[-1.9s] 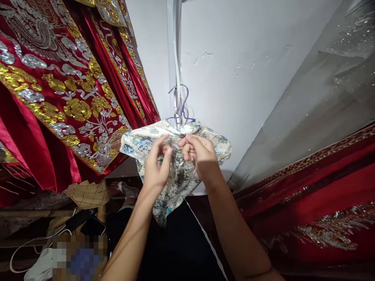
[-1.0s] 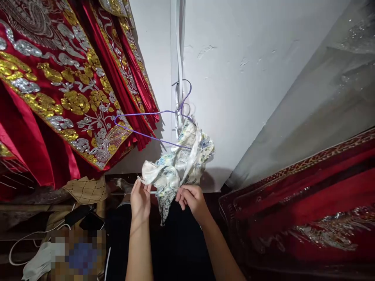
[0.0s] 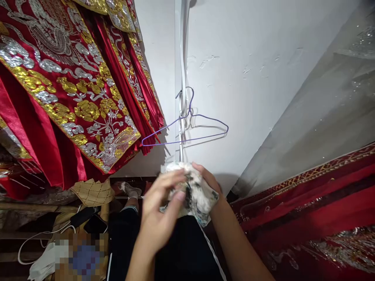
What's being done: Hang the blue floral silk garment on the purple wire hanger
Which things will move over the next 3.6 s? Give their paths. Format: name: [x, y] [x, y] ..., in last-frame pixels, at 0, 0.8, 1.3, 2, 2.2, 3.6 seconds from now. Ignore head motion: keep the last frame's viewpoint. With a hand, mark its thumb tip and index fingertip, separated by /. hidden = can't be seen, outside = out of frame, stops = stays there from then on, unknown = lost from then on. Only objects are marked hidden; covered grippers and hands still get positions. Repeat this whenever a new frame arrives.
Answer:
blue floral silk garment: [190, 190] [170, 181] [179, 185] [176, 178] [172, 176] [185, 165]
left hand: [181, 191]/[186, 178] [148, 193]/[141, 199] [148, 178]/[140, 184] [128, 146]/[133, 150] [129, 136]/[134, 138] [152, 135]/[147, 135]
right hand: [192, 163]/[177, 174] [196, 146]/[190, 139] [215, 156]/[208, 151] [209, 160]/[204, 156] [205, 163]/[201, 159] [239, 139]/[220, 144]

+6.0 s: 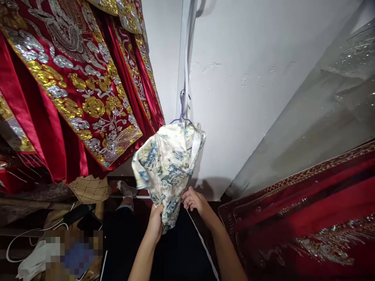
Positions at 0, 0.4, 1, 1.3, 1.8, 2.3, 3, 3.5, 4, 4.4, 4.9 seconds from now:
blue floral silk garment: [169, 168] [161, 169] [164, 161] [162, 159] [169, 163] [166, 159] [178, 177] [174, 189] [158, 208] [171, 184] [175, 178]
right hand: [190, 183]/[185, 196] [180, 189]/[182, 198] [173, 184]/[175, 195] [181, 134]/[182, 142] [176, 139]/[173, 147] [176, 155]/[176, 161] [184, 200]/[193, 214] [181, 180]/[173, 187] unknown

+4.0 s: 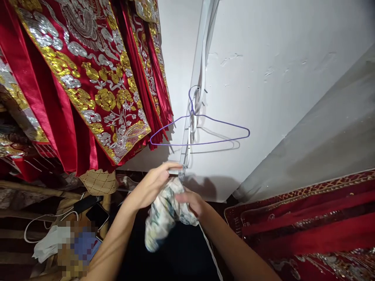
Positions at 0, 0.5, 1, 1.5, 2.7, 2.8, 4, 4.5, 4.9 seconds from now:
blue floral silk garment: [168, 209] [179, 184] [184, 178] [183, 173] [194, 163] [196, 162] [178, 157] [178, 167] [177, 166]
purple wire hanger: [196, 130] [196, 130] [196, 130] [196, 130] [196, 130] [196, 130] [211, 115] [209, 125] [209, 125]
left hand: [170, 173]/[182, 173] [160, 188]/[156, 186] [153, 162]/[150, 163] [162, 130]/[165, 121] [167, 120]/[161, 122] [169, 118]/[164, 126] [136, 133]/[154, 136] [161, 181]/[158, 175] [166, 188]/[161, 181]

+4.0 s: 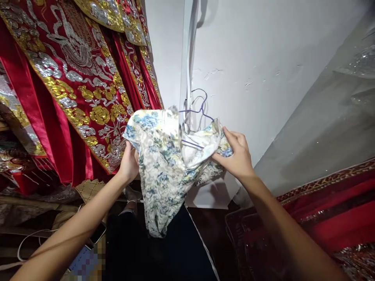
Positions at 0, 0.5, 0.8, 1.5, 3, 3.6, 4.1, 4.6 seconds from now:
blue floral silk garment: [170, 164] [172, 174] [171, 173] [174, 175] [176, 169] [182, 176] [183, 177] [179, 175]
purple wire hanger: [193, 125] [188, 135] stops
left hand: [129, 143]/[148, 144] [155, 188]/[154, 182] [161, 195]/[157, 189] [160, 194]/[158, 190] [185, 211]/[183, 213] [187, 137]/[187, 144] [183, 139]/[184, 140] [184, 136]/[184, 138]
right hand: [212, 153]/[222, 128] [201, 179]/[197, 180] [192, 190]/[182, 206] [191, 198]/[193, 205] [197, 134]/[200, 141] [188, 152]/[189, 156] [185, 148]/[185, 151] [185, 148]/[182, 150]

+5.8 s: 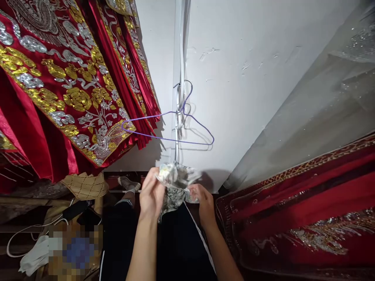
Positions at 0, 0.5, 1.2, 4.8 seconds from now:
blue floral silk garment: [175, 184] [170, 208] [163, 181] [156, 154]
purple wire hanger: [175, 128] [175, 128] [175, 128] [171, 105]
left hand: [157, 175]/[160, 177] [168, 174]/[175, 165] [134, 182]/[133, 188] unknown

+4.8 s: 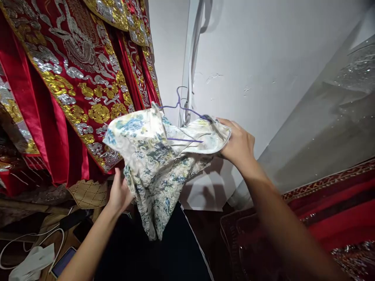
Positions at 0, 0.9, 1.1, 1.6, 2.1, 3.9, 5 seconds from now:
blue floral silk garment: [163, 165] [164, 178] [164, 179] [163, 178] [171, 172] [180, 180] [185, 222]
purple wire hanger: [180, 122] [186, 129] stops
right hand: [214, 137]/[214, 122] [190, 184]/[188, 180] [190, 204]/[183, 213] [192, 205]/[196, 224] [177, 215]/[174, 235] [189, 207]/[187, 223] [175, 195]/[176, 195]

